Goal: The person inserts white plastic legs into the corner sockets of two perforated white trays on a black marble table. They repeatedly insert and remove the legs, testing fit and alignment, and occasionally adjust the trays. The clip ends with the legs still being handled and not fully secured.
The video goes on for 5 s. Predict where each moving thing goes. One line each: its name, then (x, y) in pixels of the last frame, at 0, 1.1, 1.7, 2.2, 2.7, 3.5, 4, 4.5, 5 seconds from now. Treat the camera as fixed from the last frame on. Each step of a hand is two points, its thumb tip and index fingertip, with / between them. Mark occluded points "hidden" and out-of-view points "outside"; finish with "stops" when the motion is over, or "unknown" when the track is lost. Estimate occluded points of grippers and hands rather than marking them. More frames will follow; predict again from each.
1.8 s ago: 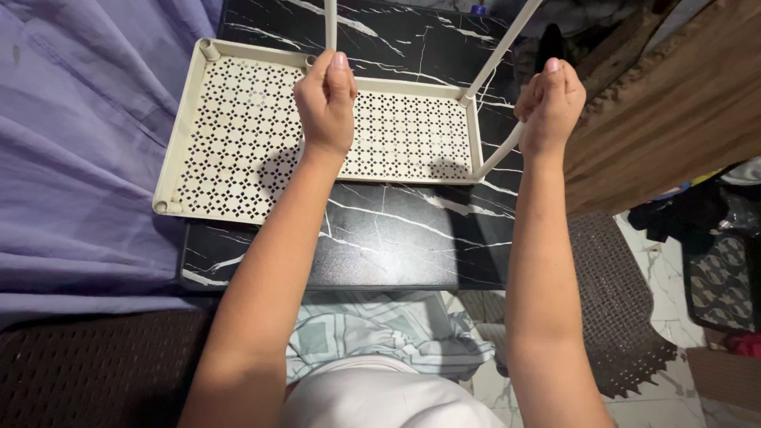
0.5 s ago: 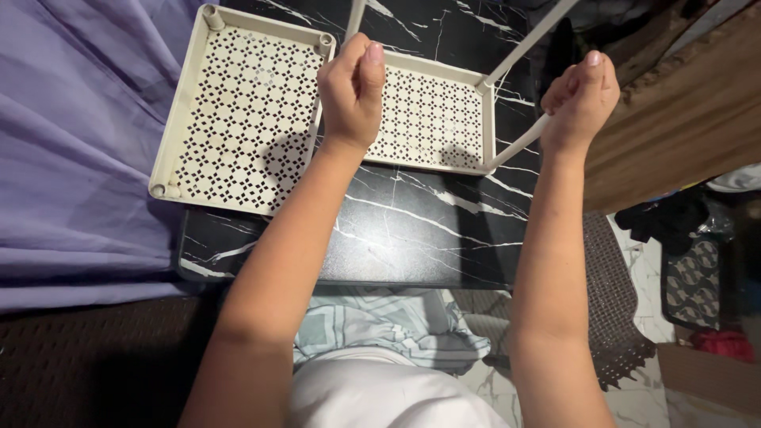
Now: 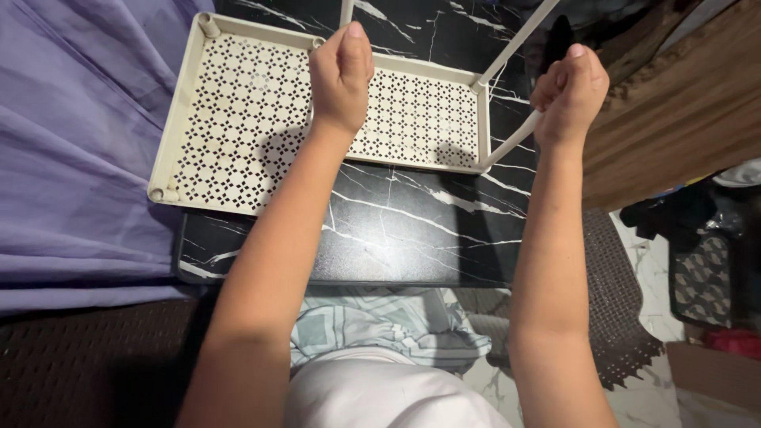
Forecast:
white perforated plastic tray: (410, 114) (412, 117) (413, 117) (414, 109) (412, 107) (423, 111) (419, 121) stops
white plastic leg: hidden hidden hidden (338, 97) (342, 89) (348, 77) (340, 81) (342, 79) (344, 67)
white plastic leg: (347, 12) (353, 7) (354, 13) (364, 12) (363, 4) outside outside outside outside
white plastic leg: (517, 40) (536, 36) (538, 34) (551, 31) (546, 27) (565, 31) (549, 25) stops
left hand: (353, 26)/(363, 66) (345, 42)/(348, 81) (361, 59)/(354, 92) (360, 60)/(356, 92) (364, 22)/(366, 65) (358, 85)/(354, 91) (349, 114)/(347, 107) (350, 112)/(350, 102) (362, 108)/(335, 97)
right hand: (579, 48)/(569, 81) (580, 52)/(569, 89) (583, 54)/(569, 88) (590, 53)/(574, 86) (581, 48)/(573, 82) (576, 51)/(567, 85) (577, 53)/(562, 85) (575, 55)/(558, 87) (566, 56)/(548, 89)

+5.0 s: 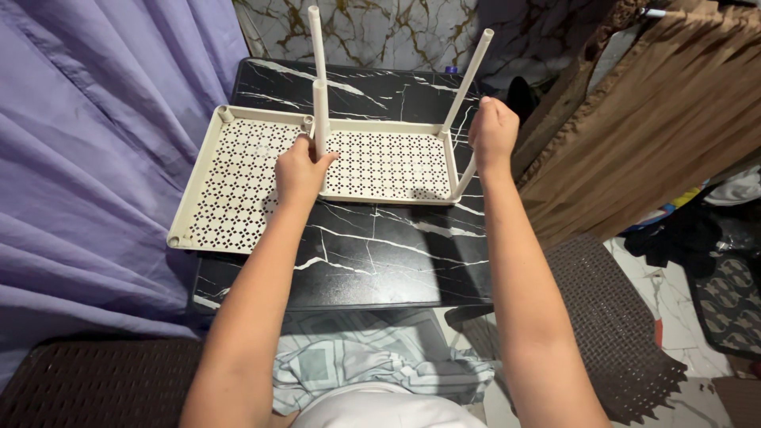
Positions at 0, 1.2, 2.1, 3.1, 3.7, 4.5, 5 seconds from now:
white perforated plastic tray: (384, 163) (386, 168) (382, 165) (386, 157) (387, 160) (408, 194) (413, 206)
white plastic leg: (321, 128) (272, 95) (215, 207) (199, 173) stops
white plastic leg: (317, 53) (330, 70) (324, 64) (329, 57) (320, 63) (343, 126) (357, 184)
white plastic leg: (467, 80) (473, 88) (470, 84) (475, 79) (469, 73) (458, 81) (416, 78)
white plastic leg: (470, 170) (464, 181) (461, 176) (464, 170) (471, 161) (507, 154) (487, 141)
left hand: (337, 156)/(316, 150) (258, 36)/(244, 30) (232, 139)/(210, 113) (311, 184)/(286, 158) (304, 175)/(282, 153) (357, 132)/(347, 127) (370, 183)/(367, 192)
right hand: (486, 97)/(479, 122) (475, 101)/(466, 120) (476, 98)/(469, 122) (479, 95)/(471, 119) (472, 93)/(471, 116) (522, 94)/(517, 111) (506, 72)/(498, 86)

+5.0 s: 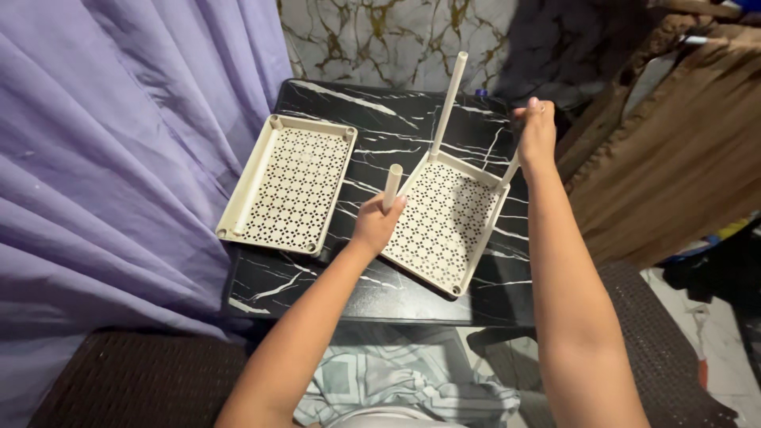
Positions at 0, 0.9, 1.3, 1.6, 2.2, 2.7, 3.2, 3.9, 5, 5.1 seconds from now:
white plastic leg: (390, 200) (399, 192) (387, 209) (391, 209) (370, 201) (380, 206) (377, 202) (381, 206) (387, 197) (387, 197)
white plastic leg: (448, 103) (439, 106) (433, 113) (431, 116) stops
white plastic leg: (515, 163) (503, 167) (500, 167) (499, 170) (500, 167) stops
left hand: (403, 199)/(399, 208) (402, 202)/(404, 209) (387, 181)/(411, 176) (404, 155)/(417, 192) (378, 154)/(381, 181) (390, 168)/(407, 189) (385, 164)/(386, 198) (393, 174)/(394, 199) (394, 187)/(402, 185) (395, 187)/(401, 185)
right hand: (534, 98)/(526, 111) (521, 108)/(514, 121) (520, 108)/(514, 123) (520, 110)/(515, 125) (523, 109)/(517, 124) stops

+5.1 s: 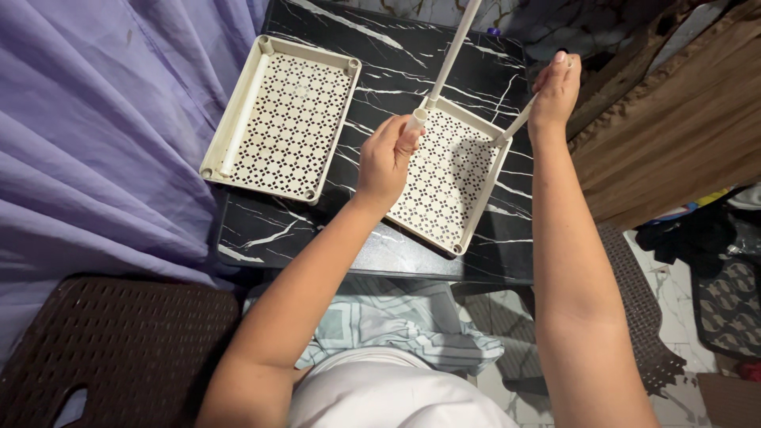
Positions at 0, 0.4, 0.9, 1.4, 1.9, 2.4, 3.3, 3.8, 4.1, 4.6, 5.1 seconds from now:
white plastic leg: (404, 140) (398, 143) (393, 141) (398, 146) (407, 138) (400, 128) (396, 140) (396, 144) (396, 144) (394, 147) (392, 157)
left hand: (417, 129)/(420, 128) (426, 138)/(405, 129) (415, 138)/(401, 137) (395, 160)/(403, 163) (400, 154)/(404, 144) (399, 148)/(394, 140) (398, 164)/(389, 169) (396, 167)/(393, 175) (396, 168)/(390, 182) stops

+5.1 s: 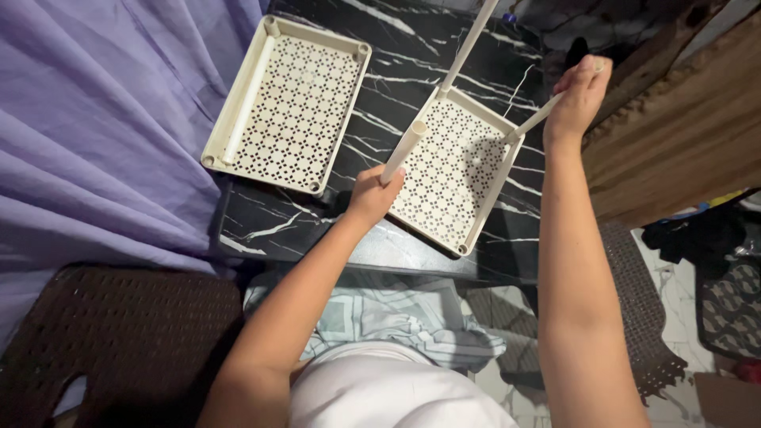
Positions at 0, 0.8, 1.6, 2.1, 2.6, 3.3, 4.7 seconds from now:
white perforated plastic tray: (452, 171) (447, 174) (452, 173) (451, 174) (452, 169) (454, 163) (451, 154)
white plastic leg: (400, 157) (396, 152) (411, 122) (395, 122) (393, 122) (394, 117) (446, 92)
white plastic leg: (467, 48) (460, 53) (477, 40) (492, 30) (500, 29) (486, 21) (453, 36)
white plastic leg: (546, 111) (534, 116) (526, 131) (528, 136) (579, 101) (576, 82) (562, 61)
left hand: (402, 172)/(395, 186) (402, 184)/(388, 198) (414, 133)/(399, 143) (395, 139)/(381, 140) (383, 169)/(376, 156) (376, 154)/(378, 172) (386, 176)/(383, 155)
right hand: (591, 59)/(578, 69) (583, 57)/(567, 77) (576, 60)/(563, 77) (583, 63)/(570, 78) (452, 140)/(485, 103) (377, 127)/(375, 141) (423, 126)/(432, 89)

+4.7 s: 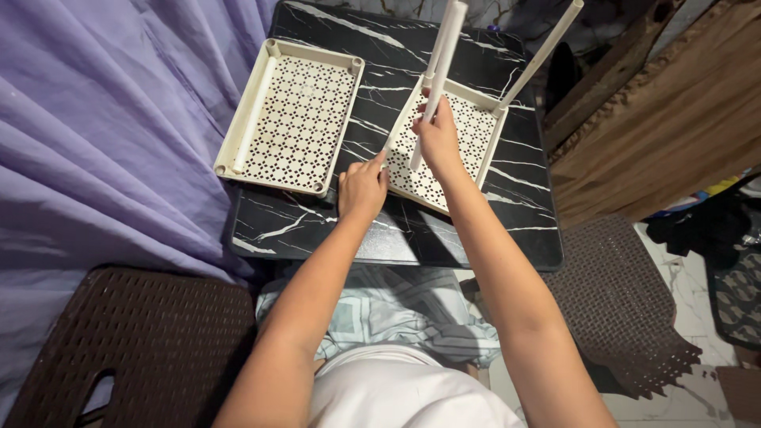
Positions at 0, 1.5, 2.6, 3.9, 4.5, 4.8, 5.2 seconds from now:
white perforated plastic tray: (446, 147) (445, 144) (444, 138) (463, 141) (464, 140) (459, 133) (458, 134)
white plastic leg: (436, 89) (377, 113) (285, 123) stops
white plastic leg: (440, 39) (442, 21) (412, 14) (414, 128) (415, 130) (417, 123) (425, 123)
white plastic leg: (541, 55) (533, 54) (504, 27) (405, 53) (403, 68) (393, 70) (391, 72)
left hand: (387, 172)/(383, 153) (409, 198)/(386, 171) (409, 202)/(400, 183) (402, 185)/(395, 171) (401, 180)/(396, 163) (403, 177)/(397, 163) (406, 187)/(398, 164)
right hand: (418, 122)/(424, 88) (382, 133)/(386, 112) (394, 151)/(408, 130) (405, 181)/(411, 154) (392, 144)/(397, 144) (395, 126)/(398, 150) (400, 126)/(401, 150)

